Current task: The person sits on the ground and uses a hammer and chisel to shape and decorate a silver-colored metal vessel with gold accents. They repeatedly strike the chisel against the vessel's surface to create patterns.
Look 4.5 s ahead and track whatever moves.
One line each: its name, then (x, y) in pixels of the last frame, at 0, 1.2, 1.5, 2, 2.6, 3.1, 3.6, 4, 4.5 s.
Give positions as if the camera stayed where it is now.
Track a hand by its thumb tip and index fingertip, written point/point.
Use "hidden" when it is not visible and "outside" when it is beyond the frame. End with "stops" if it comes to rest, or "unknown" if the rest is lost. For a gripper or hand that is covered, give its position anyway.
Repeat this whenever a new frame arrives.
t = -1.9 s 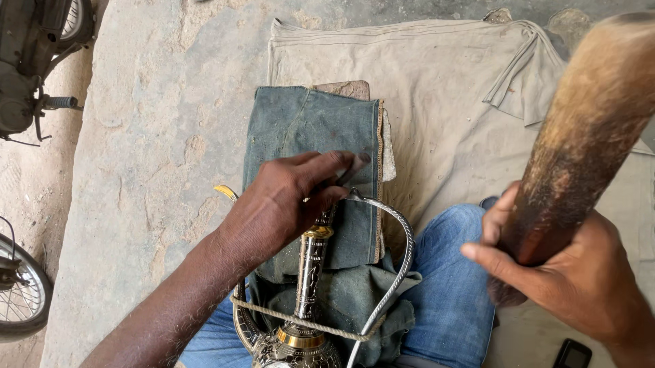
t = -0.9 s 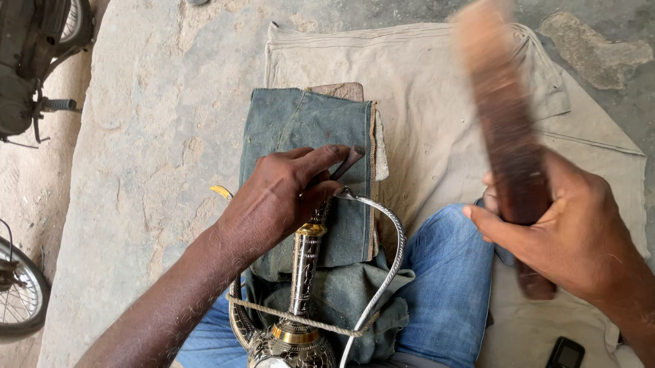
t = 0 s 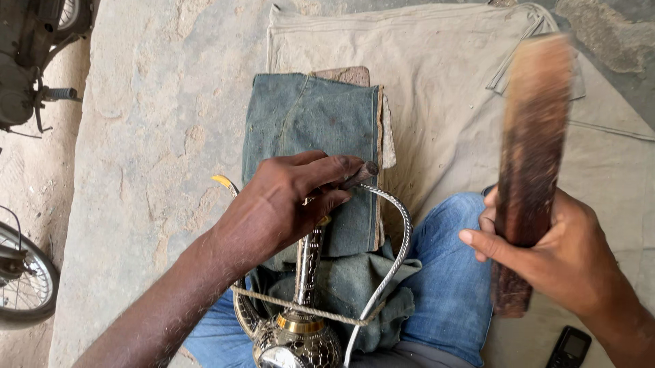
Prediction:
wooden mallet stick: (527, 179) (468, 227) (496, 215) (472, 228) (468, 231) (483, 224) (485, 212) (469, 206) (503, 197)
small metal chisel: (357, 177) (371, 175) (370, 176) (370, 179) (369, 184) (367, 181) (363, 177) (357, 176) (356, 173)
left hand: (350, 196)/(365, 165) (351, 195)/(370, 164) (352, 195)/(371, 162) (350, 195)/(374, 166) (351, 198)/(381, 171) (349, 195)/(379, 168) (346, 198)/(373, 166) (341, 195)/(363, 165) (340, 193)/(363, 159)
right hand: (463, 235)/(478, 206) (463, 269)/(475, 244) (461, 272)/(468, 237) (466, 270)/(476, 240) (461, 272)/(475, 244) (452, 267)/(468, 245) (452, 250)/(471, 230) (469, 256)/(483, 227) (472, 256)/(484, 231)

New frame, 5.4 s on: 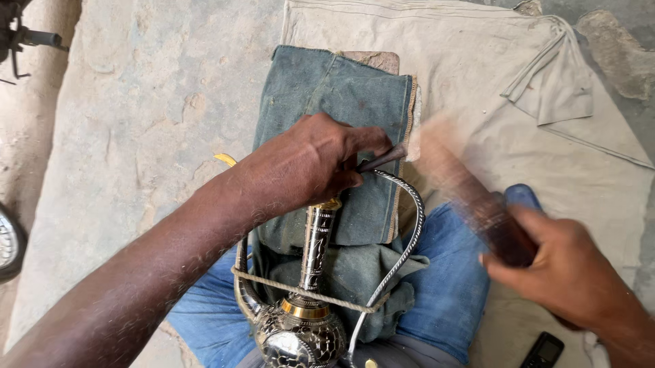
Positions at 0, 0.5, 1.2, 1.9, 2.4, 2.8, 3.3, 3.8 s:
wooden mallet stick: (489, 215) (478, 204) (572, 238) (501, 183) (499, 180) (491, 184) (526, 171) (486, 201)
small metal chisel: (382, 159) (382, 158) (359, 141) (366, 155) (370, 155) (370, 156) (373, 157) (373, 162)
left hand: (362, 181)/(388, 154) (359, 178)/(391, 143) (360, 171)/(375, 131) (361, 180)/(379, 147) (361, 180)/(381, 144) (359, 177)/(379, 144) (360, 179)/(382, 143) (359, 181)/(380, 150)
right hand: (475, 257)/(485, 229) (475, 241)/(493, 227) (499, 239)/(513, 224) (505, 235)/(526, 181) (501, 239)/(525, 168) (493, 235)/(516, 163) (495, 237)/(514, 174) (500, 241)/(528, 186)

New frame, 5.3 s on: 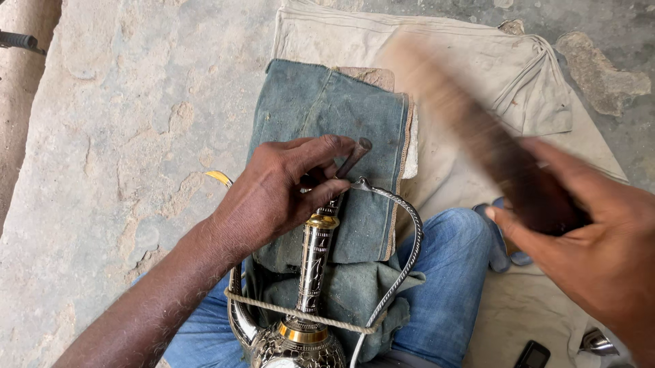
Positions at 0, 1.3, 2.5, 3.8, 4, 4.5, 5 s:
wooden mallet stick: (501, 153) (419, 138) (459, 166) (513, 171) (600, 195) (498, 199) (489, 188)
small metal chisel: (352, 159) (351, 157) (352, 160) (347, 163) (365, 158) (376, 158) (375, 158)
left hand: (347, 189)/(355, 148) (351, 185)/(359, 139) (348, 186)/(359, 140) (347, 187)/(354, 153) (366, 179)/(363, 159) (367, 184)/(378, 150) (367, 181)/(381, 146)
right hand: (492, 203)/(508, 132) (453, 180)/(452, 110) (484, 212)/(501, 136) (523, 223)/(564, 162) (503, 227)/(533, 189) (467, 247)/(490, 188) (483, 234)/(506, 167)

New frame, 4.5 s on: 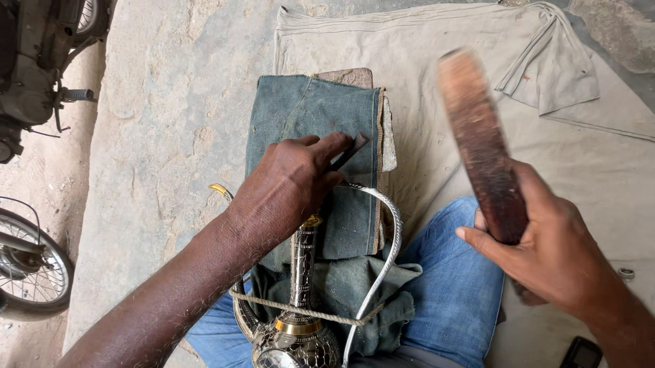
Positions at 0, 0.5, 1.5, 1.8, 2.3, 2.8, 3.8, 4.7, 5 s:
wooden mallet stick: (493, 179) (479, 168) (499, 275) (495, 271) (502, 272) (542, 262) (461, 201) (485, 167) (549, 188)
small metal chisel: (348, 152) (348, 152) (210, 278) (187, 282) (247, 247) (321, 212) (334, 222) stops
left hand: (343, 179)/(349, 144) (343, 176)/(353, 140) (222, 282)/(209, 269) (204, 290)/(187, 277) (258, 276)/(260, 251) (315, 243)/(319, 195) (323, 250)/(337, 205) (324, 245)/(337, 199) (324, 244)/(335, 201)
right hand: (465, 233)/(485, 168) (477, 217)/(494, 144) (471, 280)/(484, 268) (466, 274)/(484, 256) (475, 271)/(489, 261) (494, 293)/(513, 253) (476, 238)/(478, 200) (476, 236)/(475, 203) (465, 230)/(480, 176)

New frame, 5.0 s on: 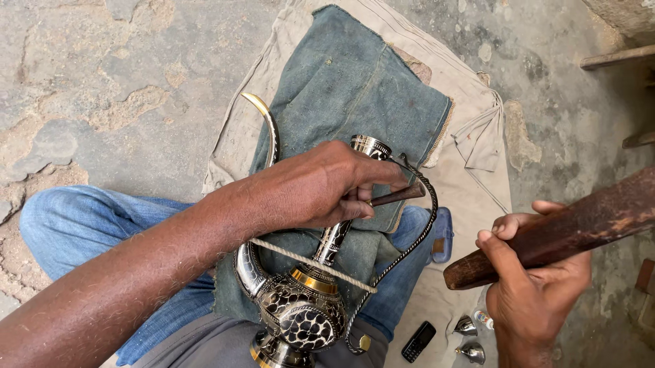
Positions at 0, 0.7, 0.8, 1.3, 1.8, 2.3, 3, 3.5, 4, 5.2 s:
wooden mallet stick: (568, 233) (504, 223) (493, 223) (494, 215) (497, 209) (503, 206) (469, 202) (490, 218) (539, 197) (463, 182)
left hand: (371, 215)/(404, 182) (378, 207)/(400, 181) (378, 206)/(404, 183) (372, 205)/(401, 174) (375, 200)/(404, 175) (378, 205)/(405, 176) (383, 207)/(413, 179) (383, 208)/(415, 178) (379, 208)/(415, 175) (374, 211)/(407, 175)
right hand: (483, 240)/(518, 208) (446, 269)/(468, 230) (449, 258)/(467, 230) (454, 253)/(470, 225) (450, 245)/(466, 221) (453, 237)/(470, 217) (447, 247)/(460, 222) (458, 255)/(475, 230) (472, 245)/(493, 223) (466, 231)/(483, 197)

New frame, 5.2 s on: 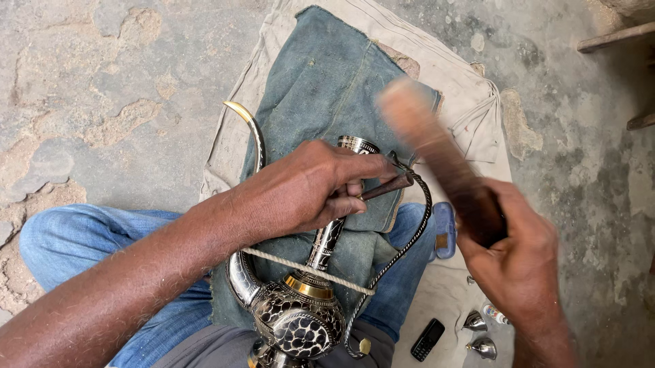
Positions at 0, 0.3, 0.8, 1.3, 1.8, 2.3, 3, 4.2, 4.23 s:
wooden mallet stick: (455, 176) (528, 160) (493, 218) (499, 220) (541, 212) (616, 209) (534, 211) (378, 283) (378, 283)
small metal chisel: (386, 188) (387, 186) (387, 185) (383, 186) (384, 188) (383, 189) (376, 192) (214, 224) (222, 224)
silver ewer with gold accents: (318, 260) (318, 260) (318, 260) (318, 260) (318, 260) (318, 260) (318, 260) (321, 242) (321, 242)
left hand: (365, 211)/(396, 173) (361, 211)/(389, 172) (364, 212)/(390, 172) (362, 211)/(394, 169) (362, 212)/(396, 172) (361, 213)/(394, 171) (355, 214)/(388, 174) (238, 245)/(234, 213) (242, 248)/(238, 215)
right hand: (462, 225)/(477, 190) (466, 226)/(486, 195) (501, 258)/(516, 232) (505, 260)/(522, 228) (530, 262)/(554, 236) (523, 253)/(563, 226) (552, 265)/(565, 239) (363, 319)/(356, 324) (363, 319)/(355, 326)

